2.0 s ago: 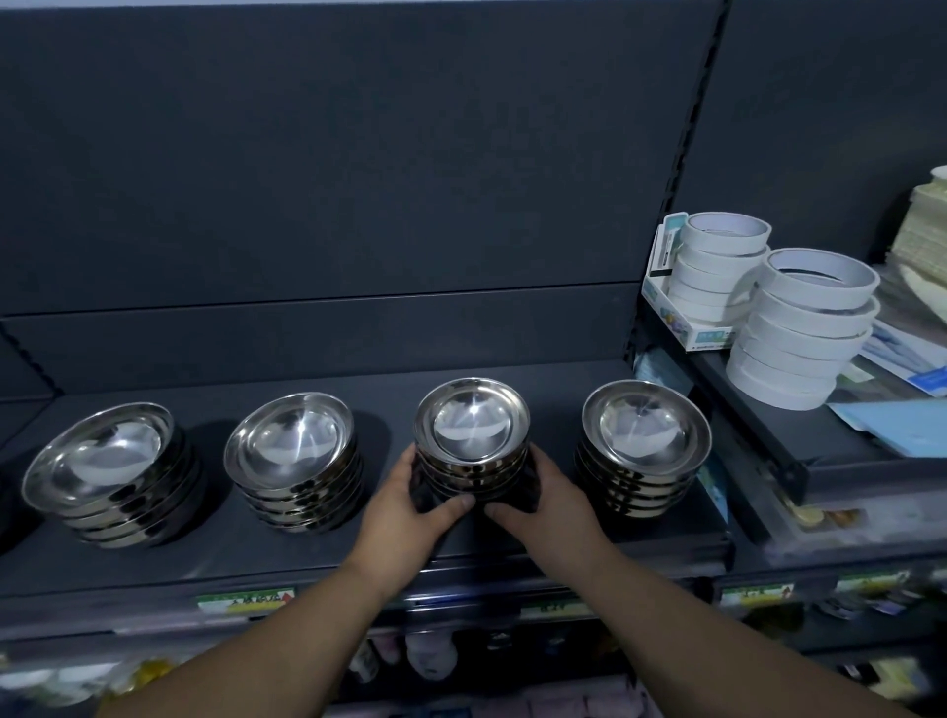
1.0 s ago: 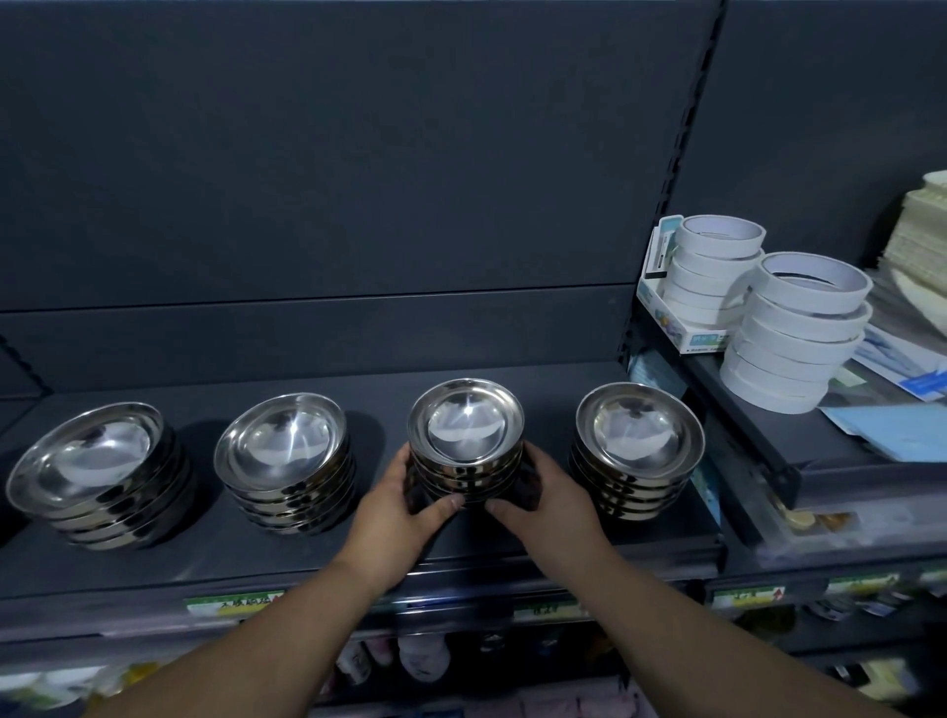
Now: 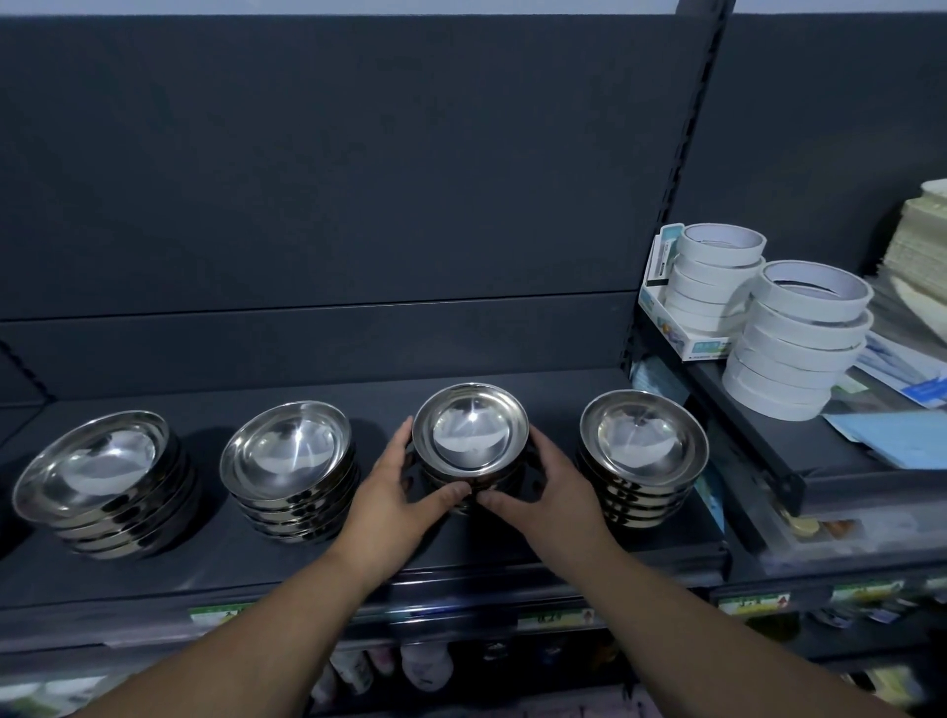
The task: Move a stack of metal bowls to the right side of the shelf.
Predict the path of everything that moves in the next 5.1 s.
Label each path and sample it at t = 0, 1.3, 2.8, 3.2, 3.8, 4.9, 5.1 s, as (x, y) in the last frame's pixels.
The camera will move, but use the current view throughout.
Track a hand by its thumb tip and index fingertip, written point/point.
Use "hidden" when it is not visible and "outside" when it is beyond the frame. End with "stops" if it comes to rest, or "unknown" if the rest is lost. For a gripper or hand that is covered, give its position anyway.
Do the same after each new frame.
stack of steel bowls: (641, 457) (641, 457) (625, 452) (606, 427) (618, 427) stops
stack of steel bowls: (107, 483) (107, 483) (107, 483) (107, 483) (107, 483) (159, 470) (156, 469)
left hand: (467, 493)/(417, 416) (455, 502)/(412, 433) (608, 523)/(564, 434) (593, 504)/(558, 419) (515, 566)/(502, 521) (140, 540)/(67, 472) (139, 539)/(68, 467)
right hand: (478, 501)/(507, 428) (481, 520)/(506, 442) (633, 527)/(672, 442) (620, 495)/(655, 414) (562, 553)/(576, 540) (258, 541)/(355, 457) (262, 534)/(356, 450)

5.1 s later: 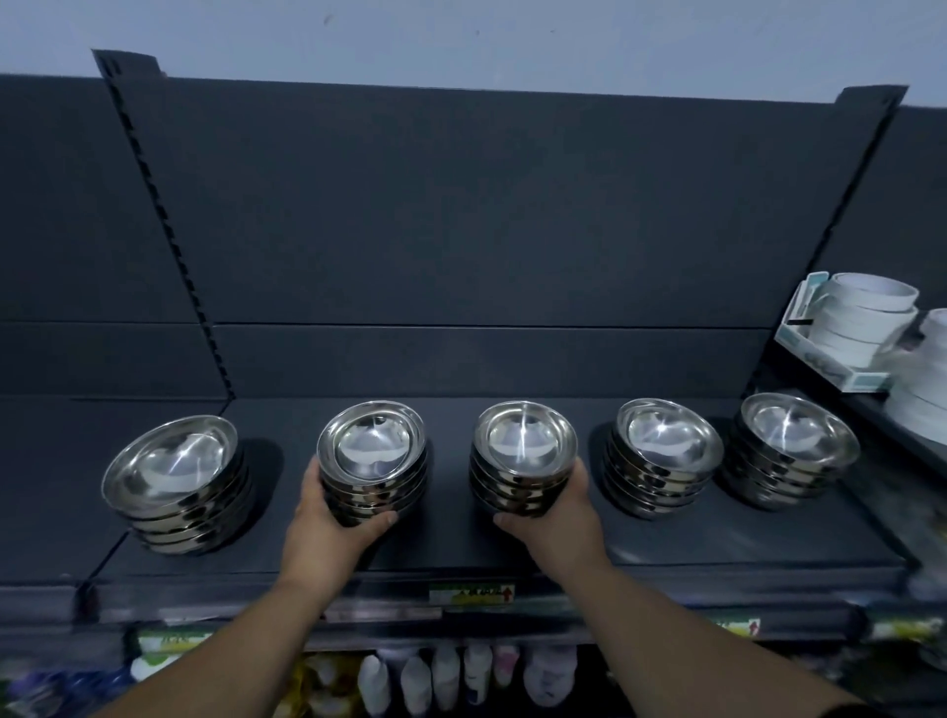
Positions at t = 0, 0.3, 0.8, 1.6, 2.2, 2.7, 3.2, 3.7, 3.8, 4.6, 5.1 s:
stack of steel bowls: (179, 483) (179, 483) (179, 483) (179, 483) (213, 468) (219, 458) (221, 454) (218, 453) stops
left hand: (395, 517)/(327, 450) (396, 516)/(322, 449) (396, 517)/(327, 458) (176, 563)/(132, 590) (209, 539)/(169, 463) (220, 523)/(173, 443) (222, 515)/(180, 438) (221, 516)/(181, 437) (222, 516)/(181, 438) (391, 571)/(384, 536) (534, 527)/(443, 447)
right hand: (497, 520)/(563, 453) (499, 520)/(554, 459) (511, 518)/(548, 475) (349, 547)/(404, 504) (322, 533)/(416, 457) (332, 522)/(417, 447) (333, 519)/(411, 450) (329, 513)/(411, 438) (329, 512)/(408, 437) (550, 534)/(569, 527) (639, 516)/(705, 458)

